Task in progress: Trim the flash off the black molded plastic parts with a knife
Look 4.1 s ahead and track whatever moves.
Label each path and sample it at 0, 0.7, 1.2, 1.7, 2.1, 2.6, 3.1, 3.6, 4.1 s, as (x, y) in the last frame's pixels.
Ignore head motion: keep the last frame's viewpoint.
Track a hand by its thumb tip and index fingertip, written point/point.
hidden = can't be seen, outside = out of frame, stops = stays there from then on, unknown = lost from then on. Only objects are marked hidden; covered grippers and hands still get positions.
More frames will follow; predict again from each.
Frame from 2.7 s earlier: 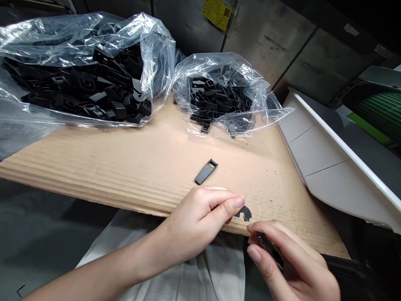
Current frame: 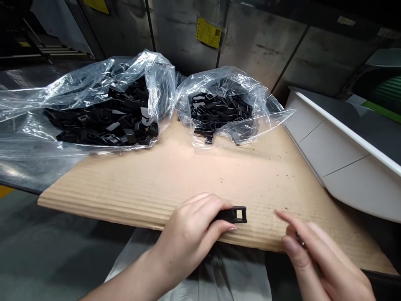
small craft knife: hidden (260, 221) (249, 220) (251, 211) (253, 226) (264, 215) (269, 236) (273, 235) (254, 251)
black plastic clip part: (231, 215) (228, 218) (231, 216) (234, 216) (232, 218) (227, 212) (222, 215) (232, 227) (232, 208)
left hand: (230, 219)/(234, 213) (229, 220)/(239, 210) (231, 219)/(232, 226) (228, 223)/(233, 226) (229, 223)/(237, 224) (230, 220)/(236, 207) (225, 219)/(228, 208) (229, 224)/(240, 218) (239, 200)/(230, 174)

